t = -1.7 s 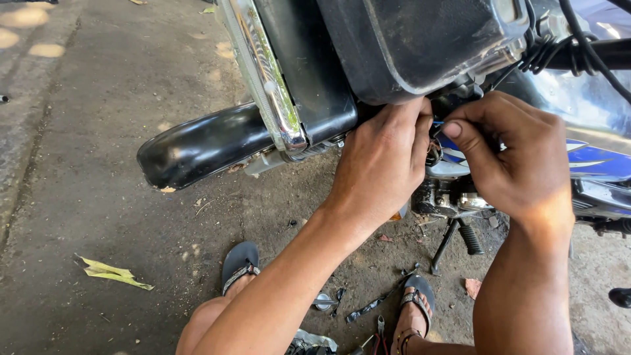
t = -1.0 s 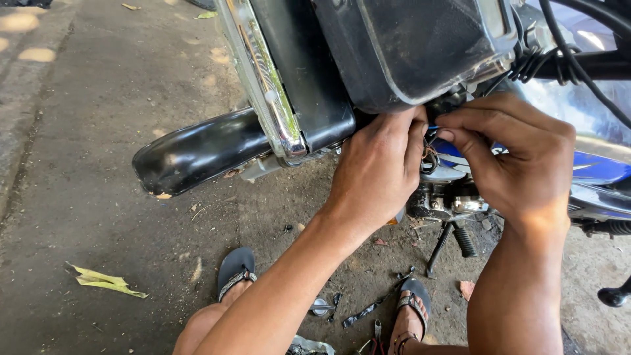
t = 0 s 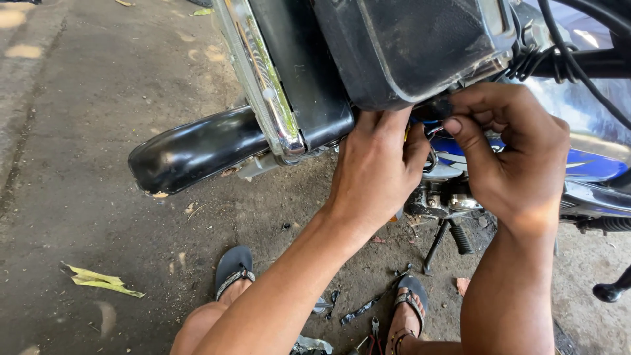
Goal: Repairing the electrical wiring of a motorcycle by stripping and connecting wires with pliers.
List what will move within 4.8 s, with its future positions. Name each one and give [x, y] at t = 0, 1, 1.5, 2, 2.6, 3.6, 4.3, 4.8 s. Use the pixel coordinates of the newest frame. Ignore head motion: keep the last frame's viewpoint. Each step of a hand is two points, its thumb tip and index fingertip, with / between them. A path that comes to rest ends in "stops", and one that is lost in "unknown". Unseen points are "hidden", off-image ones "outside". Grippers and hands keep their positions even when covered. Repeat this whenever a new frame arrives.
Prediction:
bundle of colored motorcycle wires: [430, 136] [430, 141] [428, 141] [429, 142] [428, 142] [434, 147] [449, 145] [443, 141]
left hand: [424, 132]/[419, 84] [423, 133]/[425, 123] [420, 131]/[420, 127] [419, 134]/[421, 128] [420, 132]/[421, 123] [431, 119]/[435, 118] [438, 119]/[442, 113] [436, 123]/[438, 118]
right hand: [450, 115]/[462, 100] [439, 117]/[448, 127] [438, 133]/[449, 106] [453, 106]/[453, 146] [436, 115]/[447, 131] [450, 133]/[442, 123] [466, 109]/[461, 112] [456, 134]/[466, 95]

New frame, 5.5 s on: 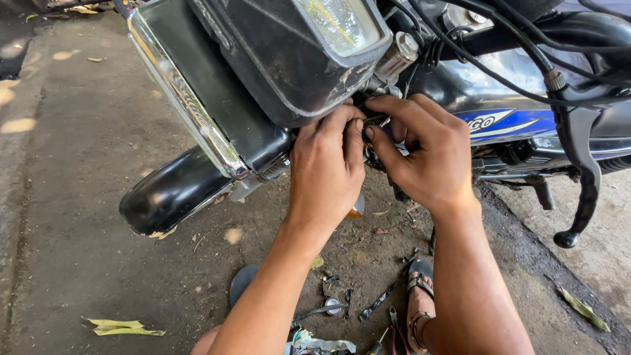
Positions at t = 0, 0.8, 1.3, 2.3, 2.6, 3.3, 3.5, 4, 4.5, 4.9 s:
left hand: [356, 122]/[361, 121] [355, 123]/[359, 121] [354, 126]/[359, 121] [356, 128]/[359, 127] [354, 129]/[361, 129] [355, 145]/[357, 103] [350, 143]/[357, 112] [352, 156]/[355, 115] [358, 127]/[355, 114] [361, 138]/[352, 122]
right hand: [372, 126]/[370, 103] [372, 117]/[372, 111] [398, 103]/[388, 134] [363, 131]/[369, 119] [374, 111]/[382, 143] [392, 93]/[391, 128] [406, 95]/[403, 100] [369, 123]/[367, 117] [383, 111]/[382, 110] [377, 113]/[376, 116]

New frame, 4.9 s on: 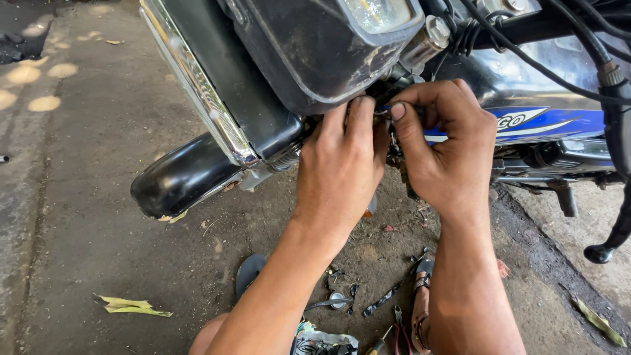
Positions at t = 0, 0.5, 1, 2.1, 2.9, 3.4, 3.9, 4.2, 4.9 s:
left hand: [380, 130]/[372, 112] [365, 131]/[375, 91] [371, 126]/[377, 103] [375, 117]/[380, 103] [371, 118]/[378, 99] [375, 131]/[374, 82] [371, 130]/[376, 93] [375, 127]/[382, 103] [375, 122]/[370, 102]
right hand: [400, 103]/[399, 106] [395, 118]/[387, 102] [392, 108]/[406, 92] [388, 107]/[392, 109] [390, 116]/[383, 109] [393, 111]/[387, 109] [389, 112]/[387, 113] [395, 124]/[393, 128] [392, 120]/[392, 112]

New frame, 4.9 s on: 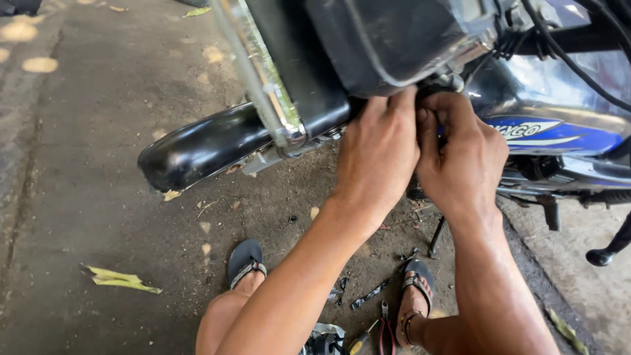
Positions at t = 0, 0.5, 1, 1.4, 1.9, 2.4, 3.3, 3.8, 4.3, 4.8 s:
bundle of colored motorcycle wires: [418, 116] [412, 130] [405, 132] [405, 134] [404, 136] [405, 126] [408, 131] stops
left hand: [414, 114]/[412, 94] [393, 131]/[404, 99] [386, 137]/[404, 97] [383, 144]/[399, 122] [385, 138]/[389, 134] [385, 147]/[391, 131] [386, 145]/[398, 133] [387, 149]/[396, 129] [388, 147]/[396, 130] [383, 145]/[394, 128]
right hand: [431, 114]/[430, 106] [426, 106]/[420, 118] [414, 125]/[414, 104] [415, 114]/[417, 105] [415, 106]/[421, 110] [417, 121]/[413, 105] [411, 95]/[432, 103] [425, 115]/[426, 94] [410, 111]/[415, 105] [440, 89]/[470, 113]

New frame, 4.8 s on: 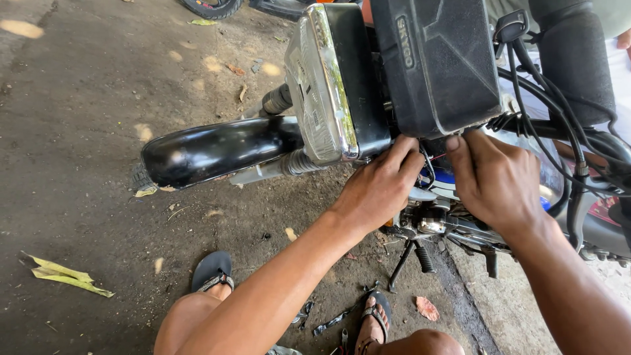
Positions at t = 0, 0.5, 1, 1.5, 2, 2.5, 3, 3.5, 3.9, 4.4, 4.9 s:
bundle of colored motorcycle wires: [427, 168] [424, 171] [426, 168] [427, 166] [429, 169] [430, 169] [436, 164] [439, 160] [437, 165] [439, 159] [433, 165]
left hand: [401, 176]/[414, 164] [402, 173]/[413, 165] [401, 175]/[412, 170] [402, 178]/[415, 164] [407, 172]/[415, 170] [400, 169]/[427, 154] [412, 169]/[440, 155] [420, 165]/[444, 153] [415, 170]/[431, 165] [435, 175]/[443, 159] [419, 176]/[438, 163]
right hand: [456, 142]/[473, 164] [431, 157]/[430, 150] [430, 145]/[448, 143] [444, 149]/[453, 153] [436, 148]/[450, 143] [497, 174]/[488, 164] [430, 181]/[436, 172] [434, 173]/[432, 172] [442, 176]/[442, 169] [439, 181]/[438, 175] [431, 189]/[432, 197]

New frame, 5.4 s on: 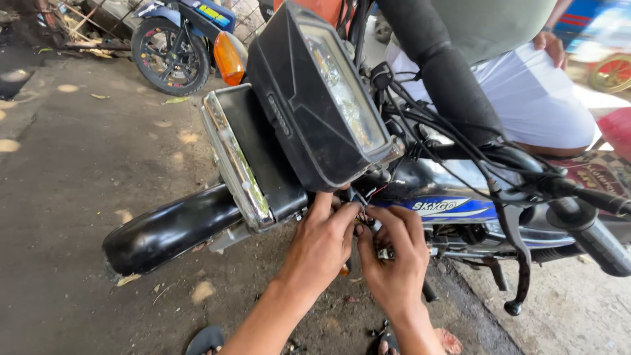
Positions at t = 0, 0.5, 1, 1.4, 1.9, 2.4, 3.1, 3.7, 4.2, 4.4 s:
right hand: [366, 227]/[368, 211] [365, 220]/[366, 216] [369, 219]/[371, 244] [366, 223]/[379, 208] [368, 221]/[368, 211] [371, 221]/[373, 224] [368, 222]/[369, 212] [363, 224]/[365, 215] [367, 226]/[362, 217] [363, 226]/[363, 225]

